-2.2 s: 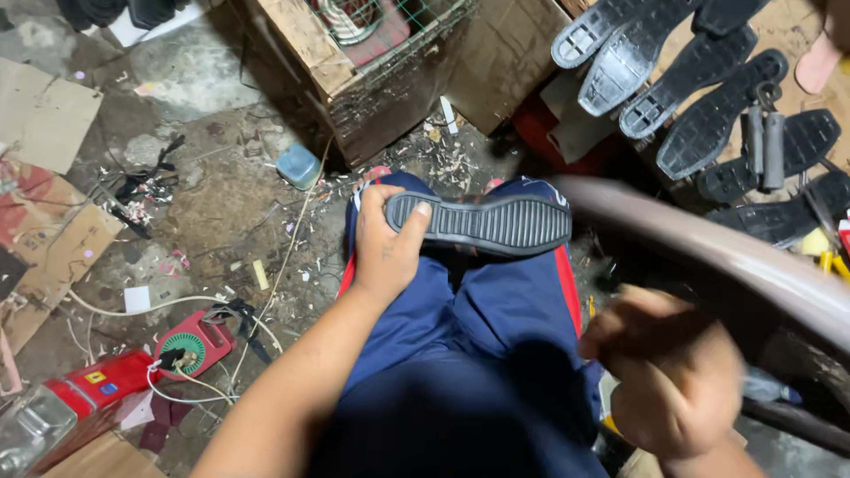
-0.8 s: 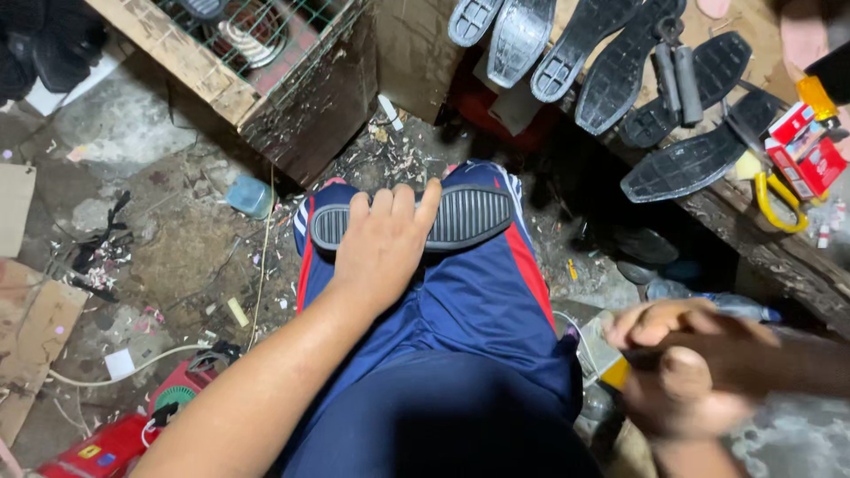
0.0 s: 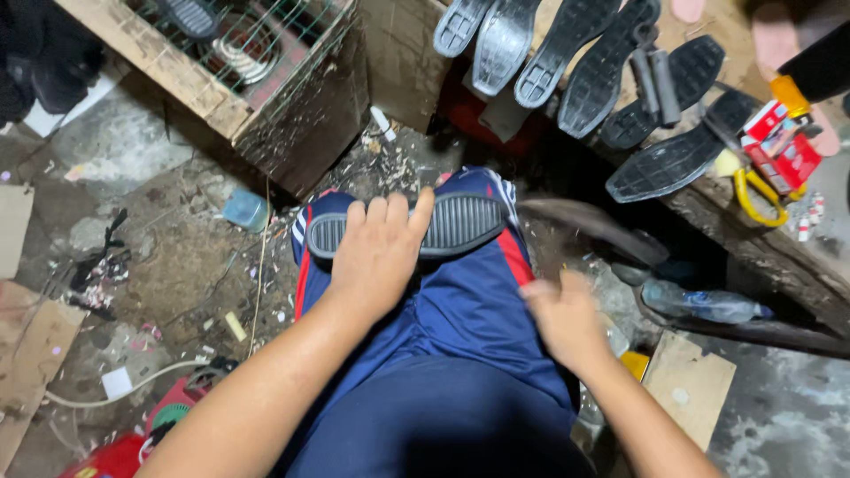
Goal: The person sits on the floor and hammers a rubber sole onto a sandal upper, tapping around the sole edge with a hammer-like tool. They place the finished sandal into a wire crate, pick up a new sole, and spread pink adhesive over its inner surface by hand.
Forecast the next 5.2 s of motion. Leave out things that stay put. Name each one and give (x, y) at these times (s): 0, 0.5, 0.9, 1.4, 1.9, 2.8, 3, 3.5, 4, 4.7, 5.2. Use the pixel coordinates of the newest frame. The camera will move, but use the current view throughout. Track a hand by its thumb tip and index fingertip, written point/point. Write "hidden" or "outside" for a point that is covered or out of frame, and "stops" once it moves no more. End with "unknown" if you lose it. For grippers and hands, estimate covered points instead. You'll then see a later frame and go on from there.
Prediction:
black shoe on a last: (417, 226) (413, 237) (398, 241) (402, 233) (403, 222) (399, 229) (400, 229) (377, 259) (379, 291) (376, 292) (354, 287)
wooden-handled cobbler's hammer: (578, 252) (593, 203) (499, 235) (507, 237) (468, 263) (579, 327) (495, 203) (584, 246) (437, 214) (414, 207) (476, 239)
left hand: (406, 233)/(422, 188) (409, 242)/(421, 193) (356, 242)/(324, 195) (350, 231)/(342, 219) (346, 220)/(337, 215) (361, 270)/(337, 217) (361, 273)/(336, 219) (324, 237)/(321, 204) (336, 229)/(346, 236) stops
right hand: (537, 285)/(561, 286) (555, 269)/(556, 275) (504, 288)/(520, 276) (503, 300)/(507, 280) (473, 305)/(495, 284) (446, 341)/(428, 318) (450, 296)/(458, 283) (529, 311)/(520, 261) (408, 245)/(416, 241) (385, 233)/(410, 240) (361, 274)/(395, 248)

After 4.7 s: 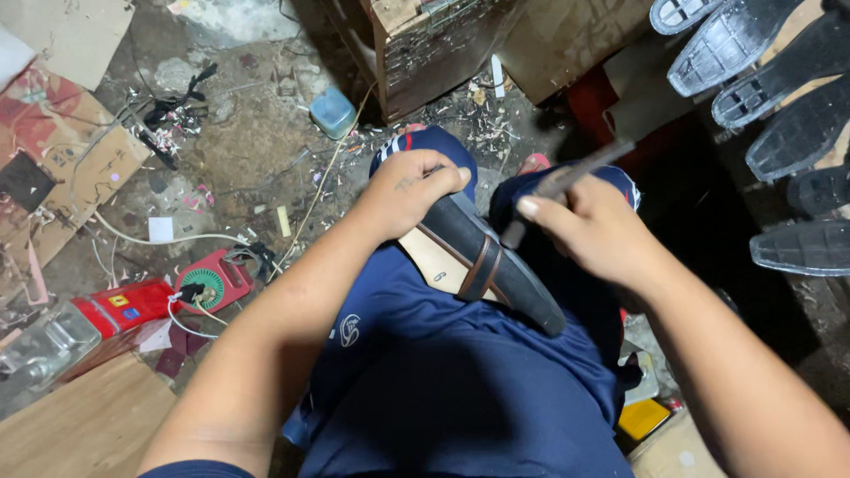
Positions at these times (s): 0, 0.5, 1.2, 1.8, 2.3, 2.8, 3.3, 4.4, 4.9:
black shoe on a last: (475, 258) (454, 244) (475, 249) (474, 250) (476, 252) (469, 245) (467, 255) (460, 248) (460, 275)
wooden-handled cobbler's hammer: (563, 189) (628, 252) (666, 312) (617, 261) (622, 260) (577, 223) (579, 232) (531, 133) (568, 239)
left hand: (461, 176)/(456, 191) (464, 177)/(458, 186) (442, 163)/(445, 178) (449, 167)/(451, 177) (445, 171)/(449, 178) (448, 167)/(449, 177) (467, 155)/(478, 176) (466, 151)/(460, 172) (446, 175)/(463, 220)
right hand: (522, 205)/(537, 221) (482, 237)/(525, 224) (632, 299)/(637, 285) (562, 271)/(578, 262) (568, 274)/(581, 261) (518, 238)/(540, 228) (541, 237)/(547, 226) (485, 166)/(507, 164) (553, 278)/(564, 247)

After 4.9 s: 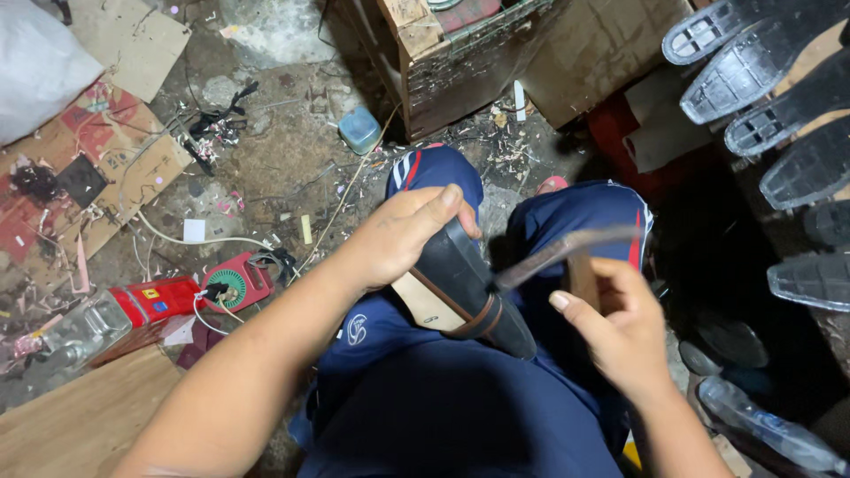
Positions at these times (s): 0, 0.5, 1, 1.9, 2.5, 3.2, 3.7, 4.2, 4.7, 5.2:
black shoe on a last: (462, 285) (451, 286) (451, 285) (433, 267) (479, 281) (513, 295) (505, 263) (500, 270) (512, 312) (456, 255)
wooden-handled cobbler's hammer: (576, 259) (537, 332) (532, 329) (501, 298) (557, 273) (704, 332) (672, 393) (640, 407) (683, 423) (641, 437)
left hand: (453, 188)/(470, 233) (457, 192)/(470, 230) (461, 197)/(470, 233) (443, 193)/(447, 211) (486, 195)/(504, 211) (516, 364)/(548, 235) (493, 324)/(553, 215) (502, 330)/(555, 226) (507, 356)/(553, 262) (428, 266)/(472, 244)
right hand: (559, 297)/(572, 267) (503, 322)/(512, 301) (497, 317)/(507, 300) (482, 295)/(483, 280) (511, 284)/(521, 247) (644, 330)/(665, 267) (588, 365)/(613, 308) (570, 362)/(566, 318) (590, 372)/(586, 326) (566, 400)/(577, 349)

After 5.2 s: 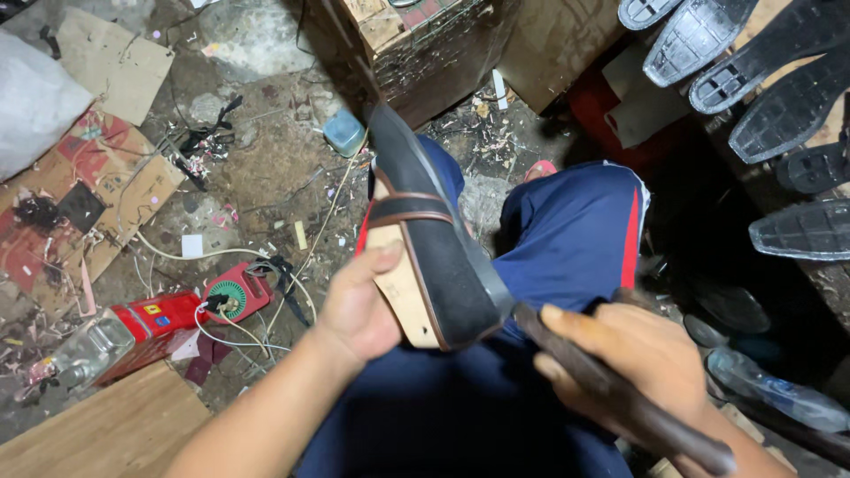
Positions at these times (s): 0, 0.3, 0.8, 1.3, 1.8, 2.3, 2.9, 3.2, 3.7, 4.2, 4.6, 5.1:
black shoe on a last: (425, 232) (400, 190) (400, 198) (356, 225) (406, 243) (418, 245) (434, 249) (458, 236) (460, 250) (408, 242) (415, 246) (392, 243)
wooden-handled cobbler's hammer: (614, 390) (558, 329) (500, 274) (480, 298) (494, 269) (460, 188) (541, 276) (585, 257) (633, 271) (586, 238) (567, 230) (556, 233)
left hand: (397, 245)/(442, 221) (378, 217)/(407, 194) (392, 230)/(410, 202) (276, 169)/(334, 139) (398, 144)/(391, 140) (387, 130)/(401, 138) (429, 184)/(454, 157) (490, 267)/(476, 190) (489, 308)/(482, 218) (417, 106)/(440, 141) (452, 209)/(442, 131) (366, 112)/(387, 138)
right hand: (543, 364)/(545, 310) (504, 314)/(508, 268) (456, 264)/(460, 225) (443, 310)/(430, 269) (455, 269)/(456, 231) (417, 189)/(422, 150) (488, 250)/(503, 205) (523, 249)/(537, 201) (561, 251)/(582, 238) (543, 259)/(546, 236) (533, 253)/(535, 207) (534, 277)/(535, 244)

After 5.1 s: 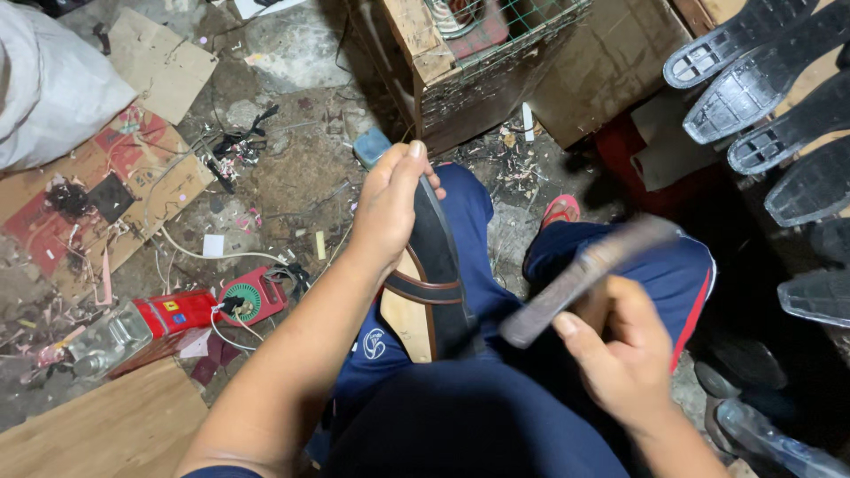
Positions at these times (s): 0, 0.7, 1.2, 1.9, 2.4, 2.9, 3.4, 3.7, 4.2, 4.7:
black shoe on a last: (428, 272) (442, 282) (436, 280) (432, 273) (447, 299) (466, 288) (471, 272) (511, 287) (507, 274) (551, 297)
wooden-handled cobbler's hammer: (591, 279) (518, 304) (512, 298) (526, 301) (520, 295) (551, 264) (589, 290) (681, 353) (635, 376) (671, 363)
left hand: (417, 146)/(432, 171) (462, 162)/(467, 189) (447, 164)/(455, 190) (430, 183)/(434, 169) (463, 175)/(471, 190) (458, 177)/(482, 190) (516, 267)/(495, 223) (546, 309)/(535, 250) (571, 349)/(557, 244) (533, 326)/(531, 258)
right hand: (565, 320)/(569, 288) (484, 275)/(498, 234) (479, 280)/(487, 241) (499, 296)/(509, 254) (488, 274)/(502, 237) (512, 255)/(534, 206) (552, 290)/(563, 275) (620, 334)/(631, 311) (561, 350)/(618, 318) (632, 346)/(650, 327)

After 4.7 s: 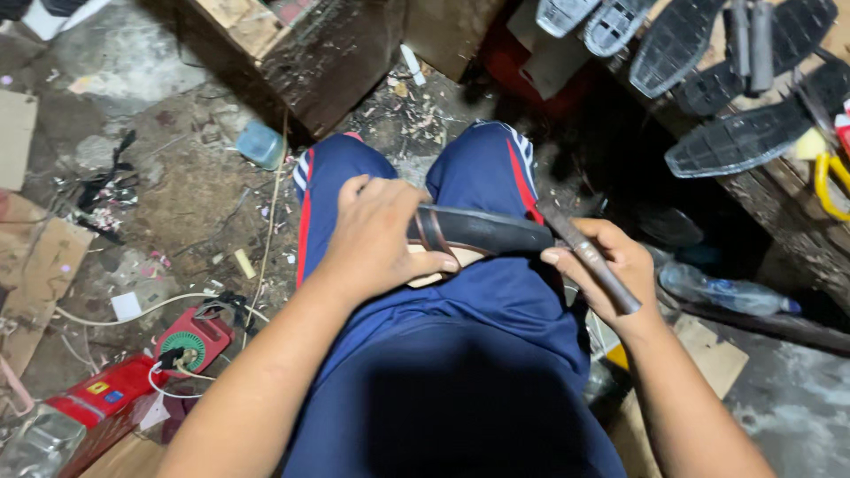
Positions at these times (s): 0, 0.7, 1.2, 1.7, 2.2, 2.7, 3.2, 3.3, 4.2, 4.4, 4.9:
black shoe on a last: (458, 236) (467, 240) (439, 185) (441, 180) (433, 169) (437, 163) (395, 248) (395, 250) (392, 237) stops
wooden-handled cobbler's hammer: (588, 258) (595, 257) (790, 271) (627, 210) (529, 291) (530, 289) (529, 238) (499, 227) (474, 204) (446, 165) (488, 210)
left hand: (451, 271)/(426, 205) (423, 273)/(425, 220) (412, 193)/(421, 150) (417, 187)/(425, 152) (375, 182)/(359, 128) (374, 167)/(361, 122) (371, 183)/(379, 166) (372, 174)/(381, 172) (386, 163)/(388, 167) (393, 166)/(394, 170) (396, 164)/(397, 174)
right hand: (551, 255)/(562, 230) (577, 253)/(580, 232) (699, 214)/(772, 175) (585, 250)/(588, 236) (537, 335)/(540, 304) (537, 323)/(540, 303) (529, 265)/(515, 239) (490, 247)/(483, 225) (438, 220)/(450, 210) (430, 204)/(446, 191) (460, 222)/(469, 223)

